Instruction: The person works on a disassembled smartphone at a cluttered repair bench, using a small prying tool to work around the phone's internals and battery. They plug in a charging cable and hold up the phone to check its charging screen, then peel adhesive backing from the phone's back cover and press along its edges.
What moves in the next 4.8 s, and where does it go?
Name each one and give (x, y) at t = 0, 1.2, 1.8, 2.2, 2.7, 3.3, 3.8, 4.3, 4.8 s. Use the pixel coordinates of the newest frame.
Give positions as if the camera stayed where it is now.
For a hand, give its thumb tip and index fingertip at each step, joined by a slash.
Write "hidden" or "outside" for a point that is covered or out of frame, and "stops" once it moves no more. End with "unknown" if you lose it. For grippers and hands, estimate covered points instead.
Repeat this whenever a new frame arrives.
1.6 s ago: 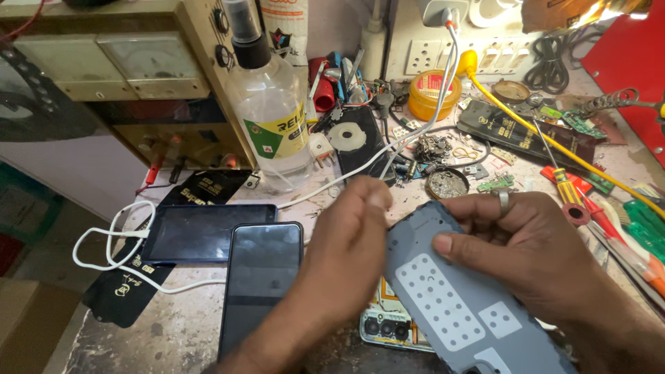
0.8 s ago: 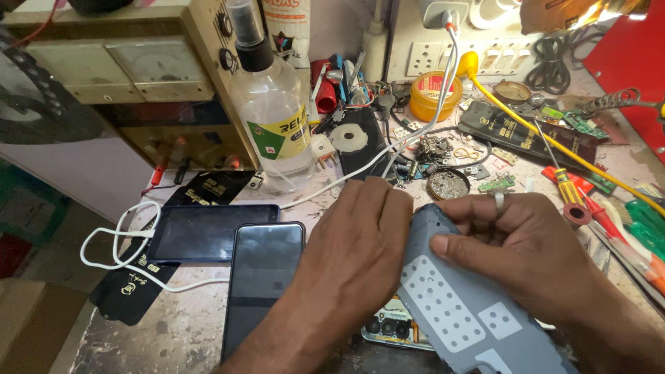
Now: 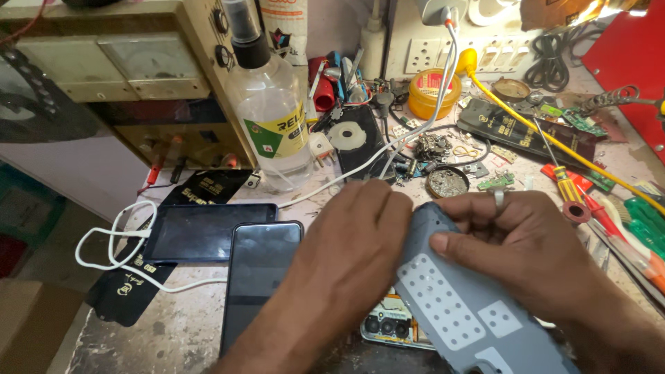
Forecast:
grey phone back cover: (470, 298) (466, 299) (467, 300) (463, 306) (456, 268) (510, 169) (484, 180) (472, 191) (470, 192)
left hand: (394, 235)/(401, 218) (392, 243)/(395, 223) (408, 227)/(403, 222) (381, 188)/(372, 194) (359, 181)/(363, 174) (381, 195)/(377, 191) (398, 200)/(400, 193) (366, 177)/(362, 182) (393, 209)/(391, 202)
right hand: (439, 246)/(426, 224) (437, 253)/(423, 234) (434, 255)/(422, 243) (431, 263)/(414, 246) (535, 202)/(451, 217) (481, 195)/(481, 175) (449, 220)/(446, 207) (449, 233)/(444, 220) (443, 232)/(438, 217)

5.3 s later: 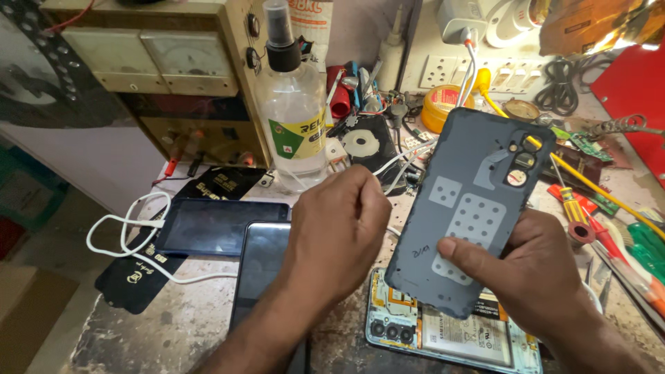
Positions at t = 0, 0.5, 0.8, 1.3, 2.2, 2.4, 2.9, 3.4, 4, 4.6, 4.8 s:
grey phone back cover: (470, 212) (469, 213) (448, 225) (429, 235) (429, 239) (444, 245) (432, 251) (431, 237) (439, 244) (447, 244) (431, 242)
left hand: (375, 189)/(367, 193) (394, 214)/(393, 209) (403, 201)/(389, 185) (423, 218)/(421, 182) (426, 225)/(422, 179) (443, 240)/(443, 191) (429, 225)/(429, 192) (426, 228)/(421, 188) (436, 227)/(431, 187) (448, 241)/(448, 193) (430, 227)/(425, 180)
right hand: (449, 249)/(444, 235) (440, 250)/(435, 235) (436, 263)/(429, 251) (478, 226)/(495, 162) (475, 222)/(500, 160) (473, 224)/(504, 174) (539, 197)/(527, 201) (479, 215)/(504, 181) (485, 209)/(515, 183) (478, 217)/(501, 186) (487, 214)/(508, 175)

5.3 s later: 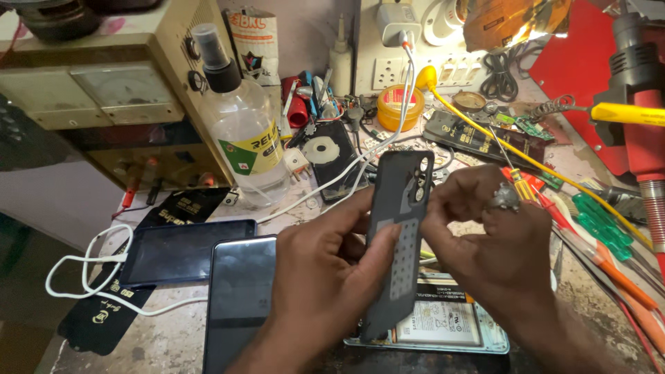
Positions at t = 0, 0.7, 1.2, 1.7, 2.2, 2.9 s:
grey phone back cover: (398, 241) (410, 250) (398, 251) (403, 251) (401, 251) (410, 278)
left hand: (393, 231)/(385, 185) (396, 236)/(396, 199) (394, 239)/(390, 199) (394, 234)/(384, 191) (389, 228)/(385, 195) (361, 199)/(369, 204)
right hand: (429, 194)/(454, 189) (491, 165)/(518, 128) (466, 195)/(489, 158) (478, 163)/(505, 140) (463, 184)/(451, 168) (414, 254)/(402, 216)

